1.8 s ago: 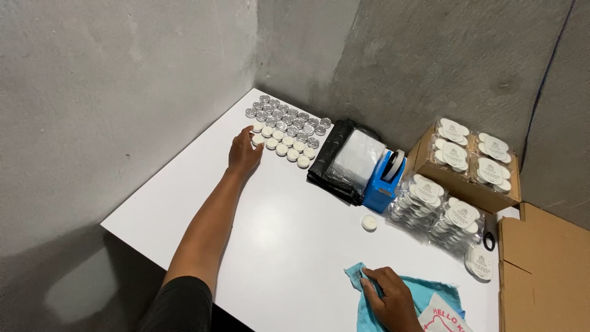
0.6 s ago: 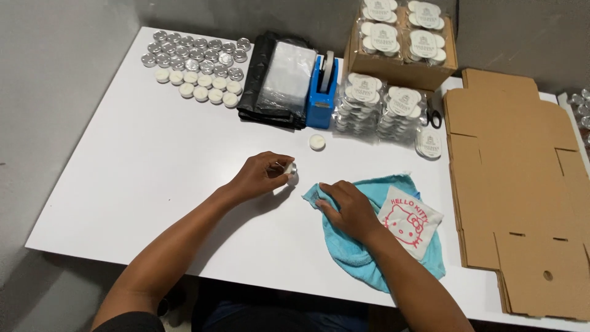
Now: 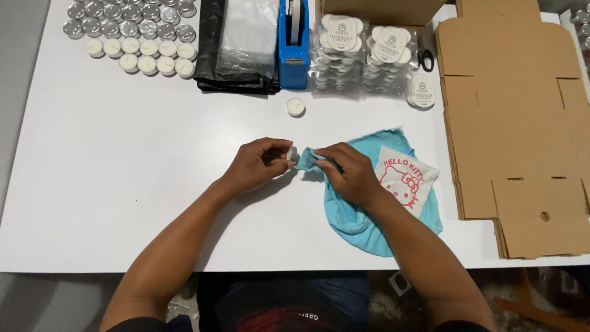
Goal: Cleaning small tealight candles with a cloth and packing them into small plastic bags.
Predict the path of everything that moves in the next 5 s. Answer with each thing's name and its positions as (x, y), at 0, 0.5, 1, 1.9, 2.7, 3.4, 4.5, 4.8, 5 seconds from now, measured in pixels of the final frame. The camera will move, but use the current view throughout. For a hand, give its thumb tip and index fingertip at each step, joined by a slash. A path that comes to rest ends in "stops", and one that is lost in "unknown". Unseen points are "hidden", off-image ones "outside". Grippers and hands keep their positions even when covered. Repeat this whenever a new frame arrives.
white tealight candle: (291, 155) (293, 166) (296, 160) (294, 159) (296, 154) (298, 163) (273, 108) stops
left hand: (289, 167)/(290, 147) (290, 182)/(297, 159) (293, 166)/(299, 149) (299, 163)/(296, 142) (296, 162)/(293, 143) (301, 172)/(300, 153) (274, 118)/(266, 89) stops
right hand: (317, 160)/(313, 150) (303, 168)/(298, 159) (304, 171)/(302, 149) (304, 167)/(300, 157) (305, 166)/(301, 153) (310, 161)/(302, 151) (323, 155)/(316, 150) stops

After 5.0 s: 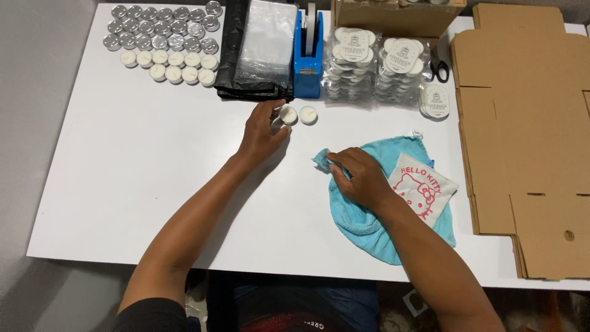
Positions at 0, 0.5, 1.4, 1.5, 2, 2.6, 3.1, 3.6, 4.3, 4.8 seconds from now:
white tealight candle: (129, 58) (129, 58) (129, 58) (129, 58) (127, 60) (141, 85) (210, 126) (268, 144) (296, 159) (297, 168)
turquoise Hello Kitty cloth: (391, 199) (388, 200) (380, 169) (379, 167) (378, 165) (380, 176) (387, 200) (389, 197) (384, 194) (376, 193)
left hand: (286, 127)/(282, 101) (219, 132)/(214, 123) (140, 78)/(114, 59) (137, 73)/(108, 54) (135, 67)/(111, 48) (147, 88)/(133, 76) (213, 133)/(206, 115) (266, 154)/(266, 133) (291, 169)/(292, 149) (297, 180)/(300, 159)
right hand: (331, 164)/(326, 158) (329, 164)/(324, 156) (332, 164)/(328, 152) (331, 163)/(327, 152) (331, 164)/(327, 154) (329, 165)/(324, 152) (326, 164)/(321, 157) (328, 163)/(323, 156) (319, 164)/(315, 156) (304, 172)/(299, 163)

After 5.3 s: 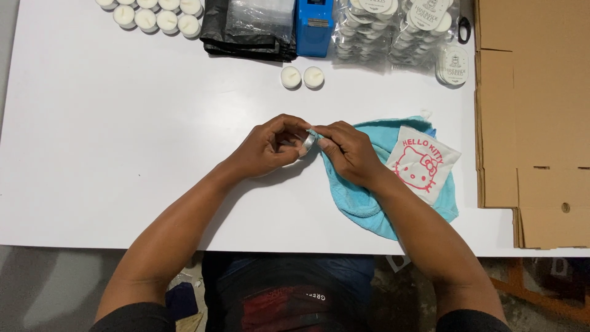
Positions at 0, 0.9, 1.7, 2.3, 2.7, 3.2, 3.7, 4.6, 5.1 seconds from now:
white tealight candle: (307, 144) (305, 127) (314, 144) (306, 130) (306, 129) (311, 142) (308, 132) (268, 77) (266, 76)
turquoise Hello Kitty cloth: (390, 177) (388, 177) (391, 177) (389, 180) (389, 176) (392, 176) (391, 181) (402, 175) (400, 176)
left hand: (302, 154)/(307, 129) (309, 136)/(303, 118) (308, 157)/(309, 118) (306, 137)/(304, 119) (306, 139)/(303, 119) (311, 156)/(311, 129) (308, 146)/(303, 120) (270, 87)/(263, 56) (238, 96)/(239, 81)
right hand: (322, 137)/(311, 129) (312, 152)/(314, 148) (329, 135)/(316, 126) (318, 149)/(320, 139) (313, 153)/(314, 148) (325, 139)/(317, 128) (319, 148)/(316, 139) (333, 137)/(327, 129) (331, 137)/(325, 128)

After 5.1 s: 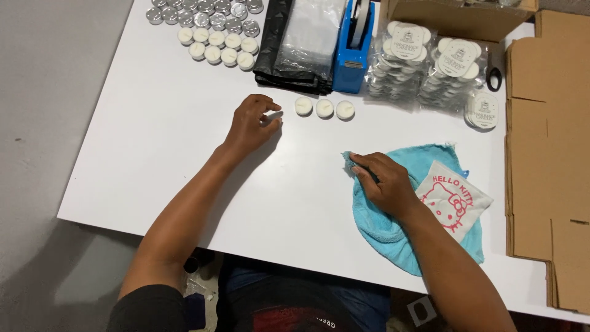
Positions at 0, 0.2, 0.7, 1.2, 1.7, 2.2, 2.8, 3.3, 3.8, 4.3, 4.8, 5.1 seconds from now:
white tealight candle: (186, 36) (186, 36) (186, 36) (186, 36) (182, 39) (178, 57) (250, 115) (307, 147) (331, 160) (330, 164) (329, 166) (335, 166)
turquoise Hello Kitty cloth: (419, 208) (415, 212) (405, 190) (407, 174) (406, 173) (409, 182) (418, 210) (424, 215) (425, 211) (421, 208) stops
left hand: (276, 121)/(278, 109) (239, 106)/(239, 97) (179, 65)/(172, 45) (178, 51)/(165, 20) (184, 48)/(170, 21) (185, 63)/(162, 38) (254, 125)/(252, 102) (306, 157)/(310, 137) (328, 172)/(332, 153) (328, 171)/(334, 152) (328, 173)/(333, 145) (329, 174)/(334, 145)
right hand: (354, 164)/(350, 156) (354, 165)/(348, 157) (354, 171)/(349, 157) (353, 167)/(349, 153) (352, 167)/(348, 154) (352, 169)/(348, 155) (352, 171)/(346, 156) (357, 167)/(349, 157) (356, 167)/(349, 156) (346, 170)/(336, 161) (346, 166)/(338, 157) (349, 163)/(343, 153)

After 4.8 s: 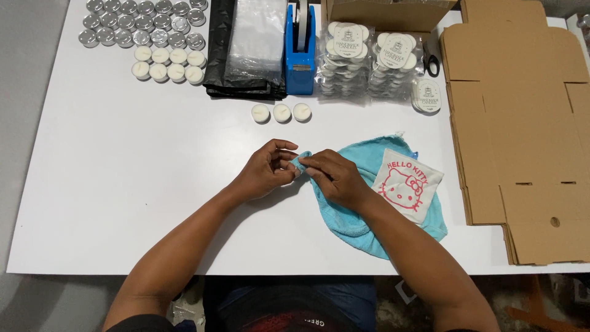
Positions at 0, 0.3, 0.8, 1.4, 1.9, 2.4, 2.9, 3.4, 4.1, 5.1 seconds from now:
white tealight candle: (294, 169) (299, 168) (302, 159) (297, 154) (303, 168) (305, 162) (299, 155) (302, 166) (304, 162) (281, 143)
left hand: (293, 176)/(294, 147) (295, 177)/(295, 147) (301, 164)/(302, 147) (297, 161)/(290, 148) (308, 180)/(306, 153) (300, 169)/(301, 151) (297, 159)/(294, 150) (304, 172)/(302, 154) (302, 169)/(303, 151) (282, 156)/(280, 132)
right hand: (308, 167)/(299, 159) (312, 163)/(304, 154) (313, 166)/(306, 152) (305, 169)/(308, 163) (314, 164)/(304, 160) (319, 166)/(308, 151) (311, 176)/(312, 160) (309, 170)/(304, 164) (318, 162)/(309, 152) (319, 165)/(312, 156)

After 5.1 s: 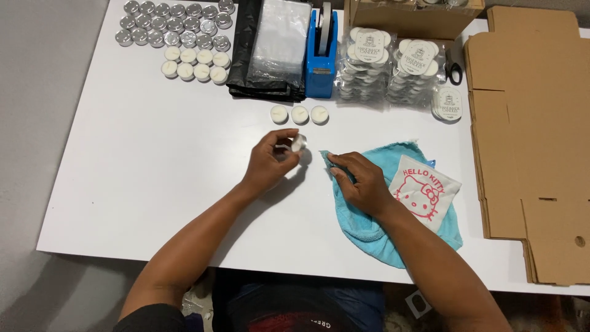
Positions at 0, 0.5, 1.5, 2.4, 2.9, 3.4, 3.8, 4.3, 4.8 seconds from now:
white tealight candle: (298, 143) (260, 113) hidden (260, 114) stops
turquoise Hello Kitty cloth: (395, 203) (398, 204) (399, 208) (400, 209) (399, 209) (400, 209) (400, 209) (408, 204) (404, 203)
small clear plastic bag: hidden hidden hidden (283, 36) (283, 36) (284, 43) (278, 60) (254, 88) (237, 158)
left hand: (298, 156)/(297, 132) (261, 125)/(253, 100) (262, 89)/(259, 88) (260, 85)/(259, 80) (261, 80)/(264, 54) (262, 78)/(262, 75) (254, 85)/(258, 80) (223, 91)/(230, 82) (255, 182)/(258, 168)
right hand: (334, 166)/(328, 157) (334, 164)/(328, 157) (334, 165)/(328, 158) (334, 166)/(328, 159) (335, 168)/(328, 160) (335, 167)/(327, 159) (335, 167)/(327, 159) (350, 154)/(346, 143) (345, 157)/(340, 149)

